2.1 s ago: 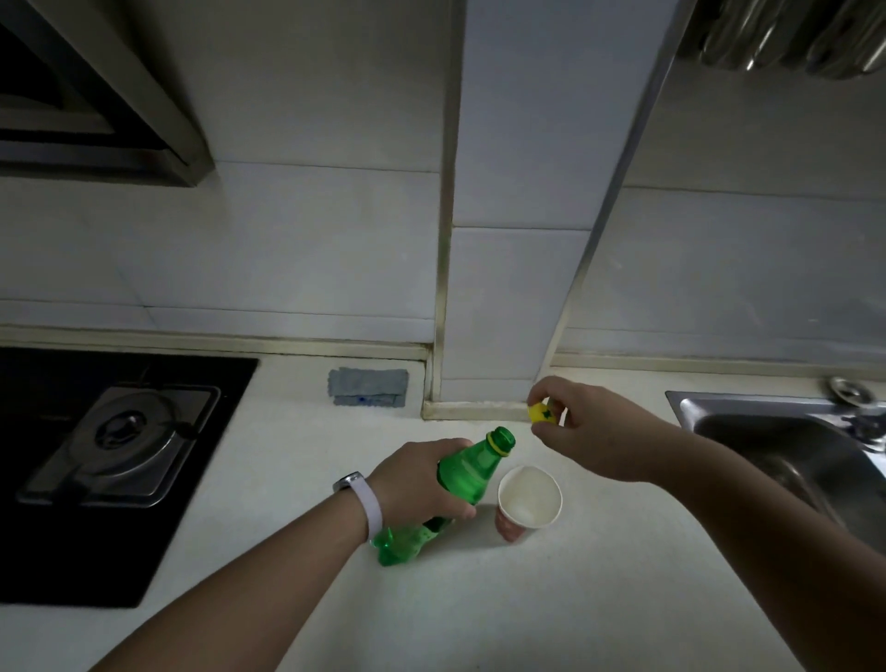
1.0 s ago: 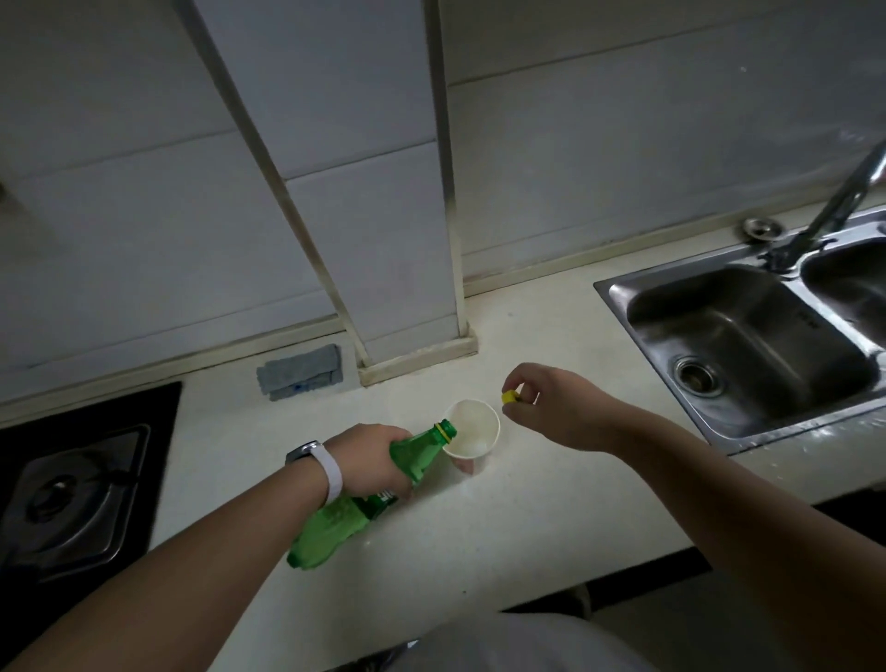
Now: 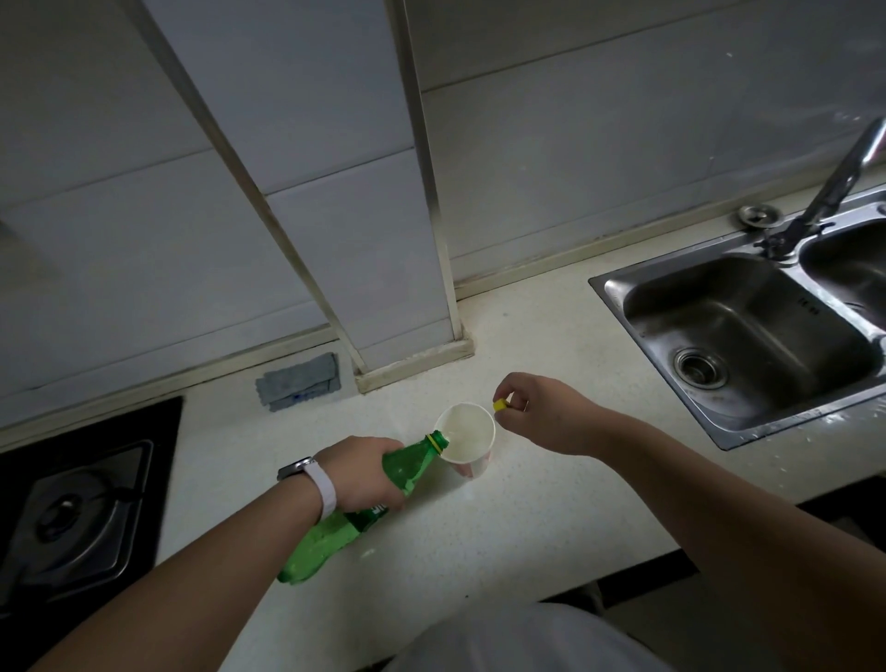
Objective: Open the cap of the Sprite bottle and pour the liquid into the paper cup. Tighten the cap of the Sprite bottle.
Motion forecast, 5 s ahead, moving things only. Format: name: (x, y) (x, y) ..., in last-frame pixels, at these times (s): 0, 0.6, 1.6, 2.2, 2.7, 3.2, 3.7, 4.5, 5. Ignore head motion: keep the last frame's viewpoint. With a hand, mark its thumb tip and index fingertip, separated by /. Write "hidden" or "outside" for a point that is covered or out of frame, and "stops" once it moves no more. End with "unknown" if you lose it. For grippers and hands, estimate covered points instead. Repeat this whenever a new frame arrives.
green Sprite bottle: (359, 510) (361, 496) (355, 482) (308, 517) (278, 525) (297, 524) (370, 482) (353, 590) outside
yellow bottle cap: (500, 405) (499, 409) (369, 390) (311, 446) (271, 460) (300, 443) (382, 392) (214, 560) outside
left hand: (405, 503)/(408, 475) (405, 493)/(410, 458) (389, 490)/(363, 413) (344, 524)/(333, 445) (312, 527)/(299, 449) (334, 510)/(313, 442) (409, 466)/(373, 399) (379, 547)/(316, 493) outside
right hand: (495, 411)/(494, 401) (493, 414)/(493, 408) (369, 398)/(355, 373) (270, 460)/(341, 436) (264, 456)/(267, 432) (270, 439)/(320, 430) (374, 398)/(351, 393) (301, 469)/(355, 455) outside

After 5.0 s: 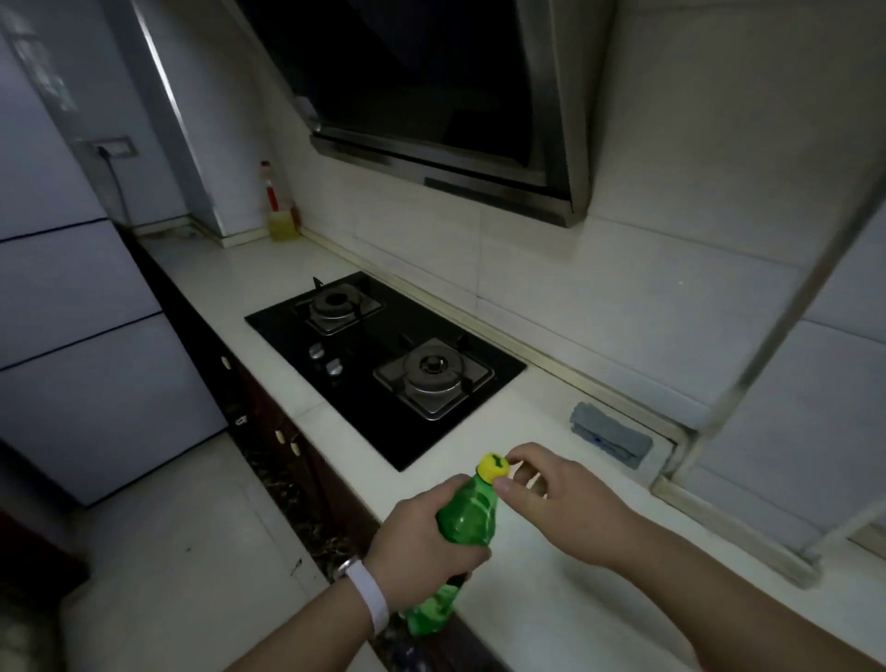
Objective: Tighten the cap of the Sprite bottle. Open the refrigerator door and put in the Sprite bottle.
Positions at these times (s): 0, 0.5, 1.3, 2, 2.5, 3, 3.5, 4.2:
green Sprite bottle: (454, 547) (231, 481) outside outside outside outside outside outside
yellow bottle cap: (493, 467) (223, 382) outside outside outside outside outside outside
upper refrigerator door: (39, 132) (39, 132) (39, 132) (39, 132) (39, 132) (39, 132) (39, 132) outside
left hand: (494, 554)/(483, 479) (253, 471)/(241, 416) outside outside outside outside outside outside
right hand: (494, 477)/(502, 469) (300, 479)/(286, 516) (32, 486)/(32, 536) (21, 369)/(15, 407) outside outside outside outside

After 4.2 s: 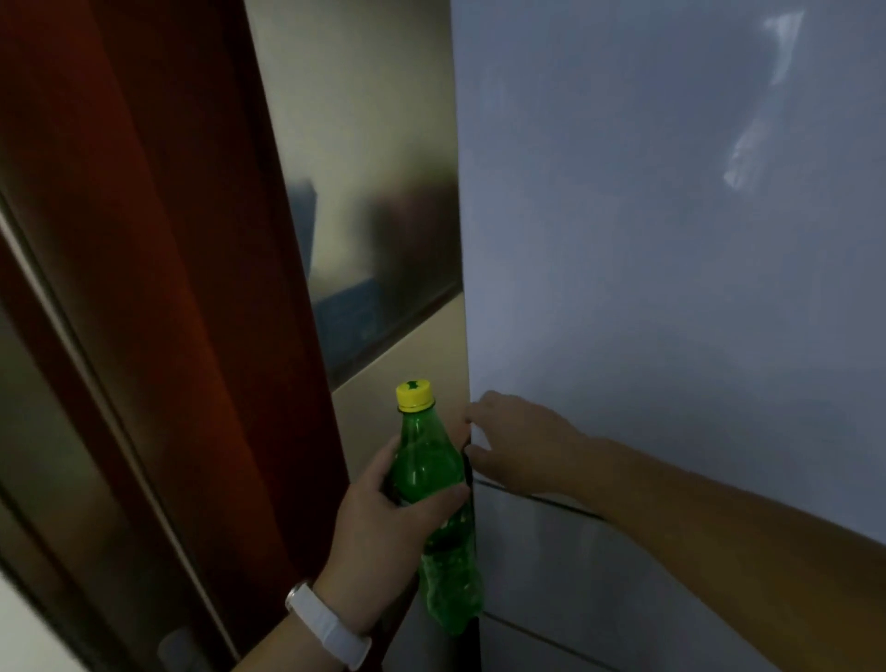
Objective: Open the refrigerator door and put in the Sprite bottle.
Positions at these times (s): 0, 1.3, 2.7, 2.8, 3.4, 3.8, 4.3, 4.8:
green Sprite bottle: (436, 515) (371, 559) hidden hidden hidden hidden hidden hidden
yellow bottle cap: (414, 395) (322, 424) hidden hidden hidden hidden hidden hidden
upper refrigerator door: (678, 249) (637, 250) outside outside outside outside outside outside
left hand: (462, 497)/(435, 436) (400, 530)/(375, 469) unknown
right hand: (467, 442)/(467, 423) (451, 457)/(445, 433) unknown

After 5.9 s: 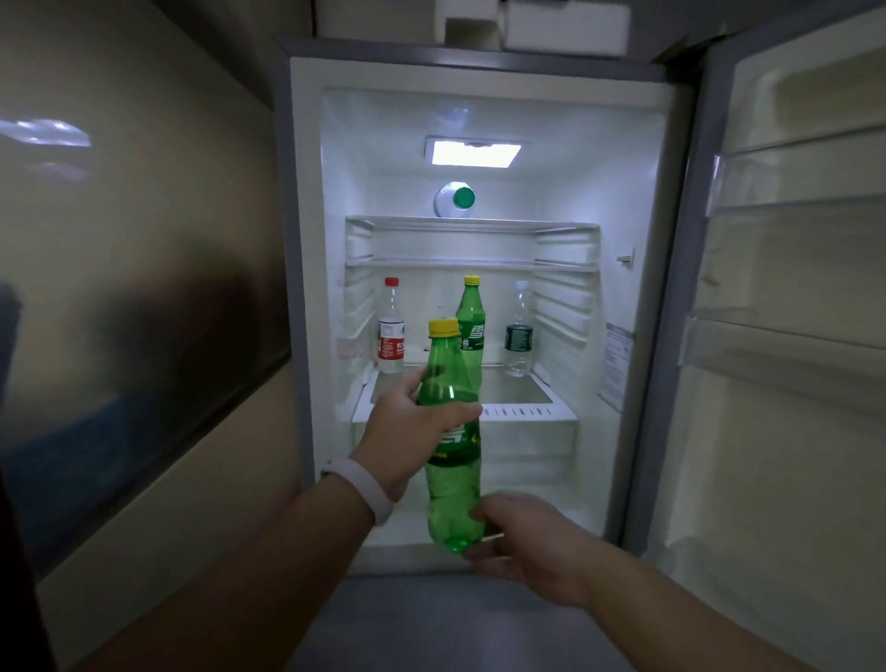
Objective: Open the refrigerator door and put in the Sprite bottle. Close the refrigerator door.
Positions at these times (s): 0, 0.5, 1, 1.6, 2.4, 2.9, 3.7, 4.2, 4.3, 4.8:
green Sprite bottle: (451, 441) (434, 353) (426, 344) (412, 340) stops
yellow bottle cap: (443, 327) (432, 276) (425, 277) (411, 281) stops
upper refrigerator door: (782, 346) (782, 346) (782, 346) (782, 346) (782, 346) (782, 346) (782, 346) (782, 346) (782, 346) (769, 396)
left hand: (477, 412)/(465, 383) (457, 333)/(440, 317) (448, 323)/(427, 299) (432, 320)/(410, 305) (425, 339)/(410, 327) (403, 470)/(396, 445) outside outside outside unknown
right hand: (472, 519)/(461, 518) (442, 397)/(439, 401) (431, 380)/(429, 383) (417, 367)/(414, 370) (429, 375)/(426, 380) (430, 458)/(434, 442) outside outside outside unknown

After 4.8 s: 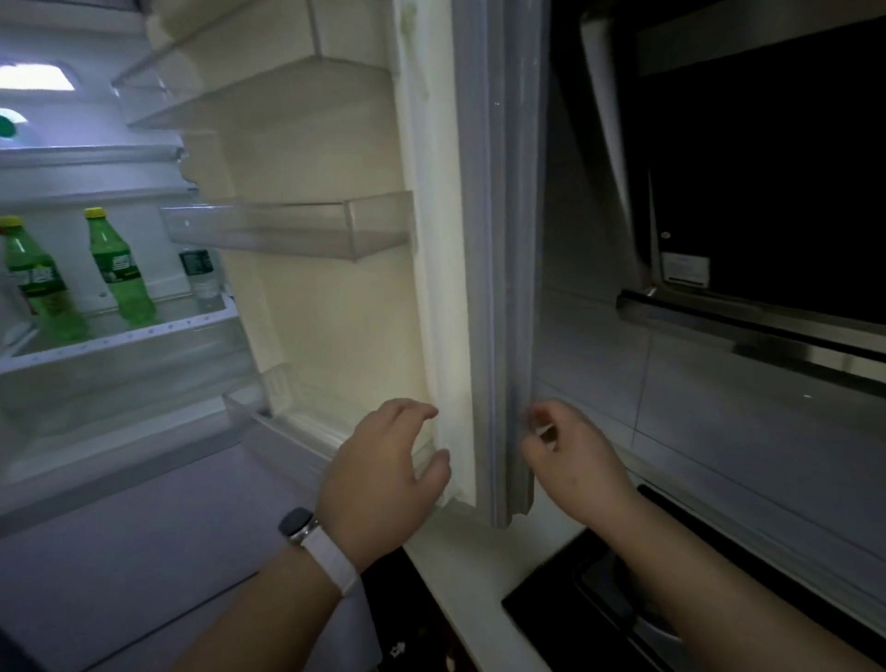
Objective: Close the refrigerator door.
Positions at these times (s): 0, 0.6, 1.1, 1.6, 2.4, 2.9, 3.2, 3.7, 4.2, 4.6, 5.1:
upper refrigerator door: (374, 263) (372, 264) (250, 336) (65, 329) outside outside (8, 303) (36, 299) (15, 288) (23, 313) (23, 313)
left hand: (444, 449)/(436, 414) (498, 454)/(450, 396) (317, 555)/(273, 472) outside outside outside outside outside outside (7, 568)/(18, 551) (115, 596)/(143, 574)
right hand: (525, 432)/(521, 414) (488, 443)/(512, 379) (340, 567)/(373, 464) outside/(51, 576) outside outside outside (11, 435)/outside (17, 463)/outside (85, 514)/(101, 493) (218, 550)/(238, 539)

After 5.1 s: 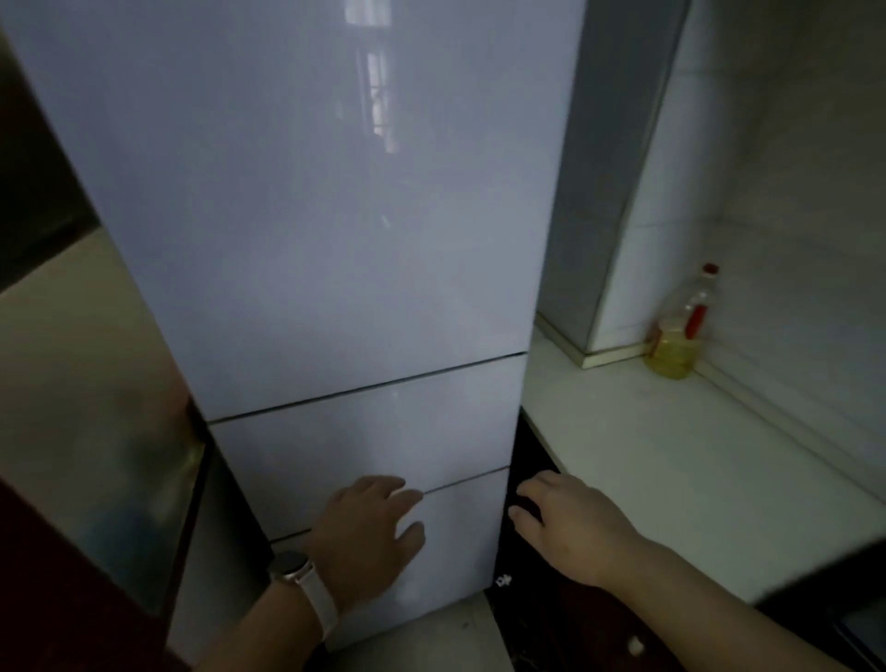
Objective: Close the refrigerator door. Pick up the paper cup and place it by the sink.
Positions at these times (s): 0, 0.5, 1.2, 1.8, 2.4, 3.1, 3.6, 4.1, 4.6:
left hand: (424, 526)/(420, 499) outside unknown
right hand: (510, 500)/(510, 487) outside unknown

